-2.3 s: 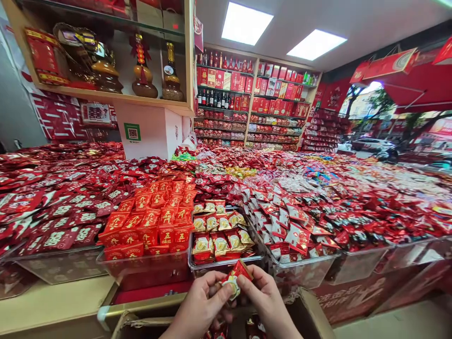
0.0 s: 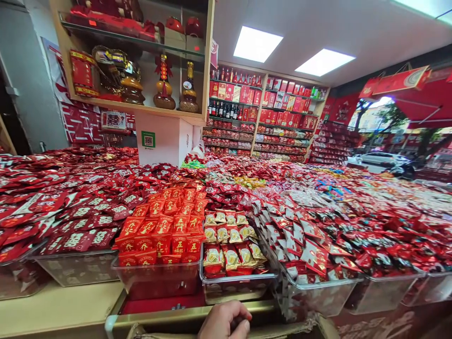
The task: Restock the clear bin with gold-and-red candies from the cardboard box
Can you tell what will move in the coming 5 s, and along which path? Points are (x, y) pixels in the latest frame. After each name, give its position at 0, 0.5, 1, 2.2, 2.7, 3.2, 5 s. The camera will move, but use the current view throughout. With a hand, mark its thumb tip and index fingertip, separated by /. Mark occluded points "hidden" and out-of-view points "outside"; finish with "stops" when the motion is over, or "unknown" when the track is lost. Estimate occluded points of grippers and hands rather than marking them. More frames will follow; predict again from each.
gold-and-red candy packet: hidden hidden (253, 316) (249, 311) (249, 319) (260, 291) hidden

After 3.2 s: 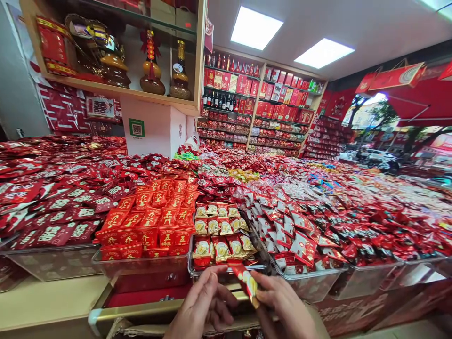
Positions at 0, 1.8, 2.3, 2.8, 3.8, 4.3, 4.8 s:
gold-and-red candy packet: hidden hidden hidden outside (236, 309) (234, 316) (215, 275)
left hand: (218, 273)/(230, 272) (232, 323)/(238, 321) (232, 325)/(238, 322) (237, 302)/(244, 301) (243, 305)/(240, 305) (238, 298)/(226, 306) (227, 290)/(220, 293)

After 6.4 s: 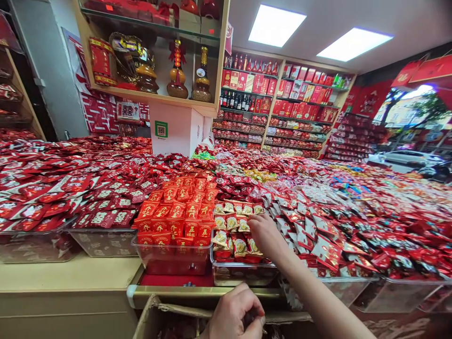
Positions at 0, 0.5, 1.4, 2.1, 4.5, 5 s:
left hand: (253, 321)/(261, 322) (253, 323)/(262, 323) (259, 329)/(261, 329) (264, 337)/(265, 334) (263, 307)/(254, 285) (260, 296)/(253, 291)
right hand: (251, 230)/(246, 232) (250, 229)/(251, 231) (255, 225)/(255, 229) (248, 230)/(240, 226) (259, 297)/(254, 297) (260, 297)/(259, 304)

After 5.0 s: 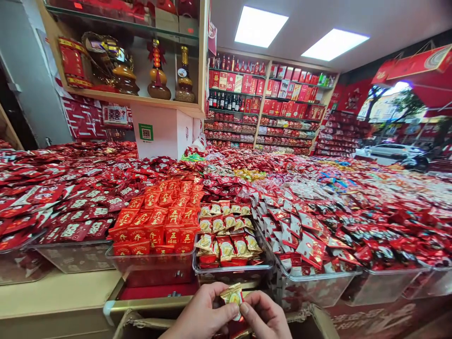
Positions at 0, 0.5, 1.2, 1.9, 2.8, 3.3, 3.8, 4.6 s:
gold-and-red candy packet: (234, 301) (237, 310) (238, 299) (223, 248) (223, 243) stops
left hand: (243, 305)/(237, 299) (241, 304)/(233, 304) (231, 286)/(231, 297) (210, 263)/(212, 256) (216, 267)/(215, 250) (230, 312)/(245, 309) (240, 309)/(241, 280) (245, 304)/(239, 281)
right hand: (243, 306)/(243, 313) (252, 302)/(253, 288) (250, 313)/(241, 308) (230, 251)/(225, 258) (226, 328)/(224, 329) unknown

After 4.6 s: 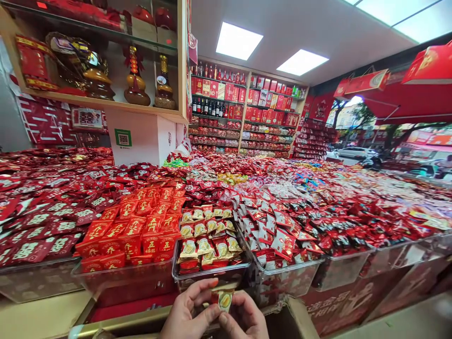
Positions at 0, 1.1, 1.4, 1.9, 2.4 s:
gold-and-red candy packet: (223, 299) (224, 299) (223, 296) (217, 289) (215, 245)
left hand: (222, 303)/(218, 283) (224, 303)/(222, 288) (224, 307)/(219, 306) (213, 296)/(213, 294) (213, 320)/(220, 322)
right hand: (225, 318)/(226, 305) (234, 314)/(235, 300) (232, 305)/(236, 306) (227, 301)/(220, 297) (226, 249)/(218, 253)

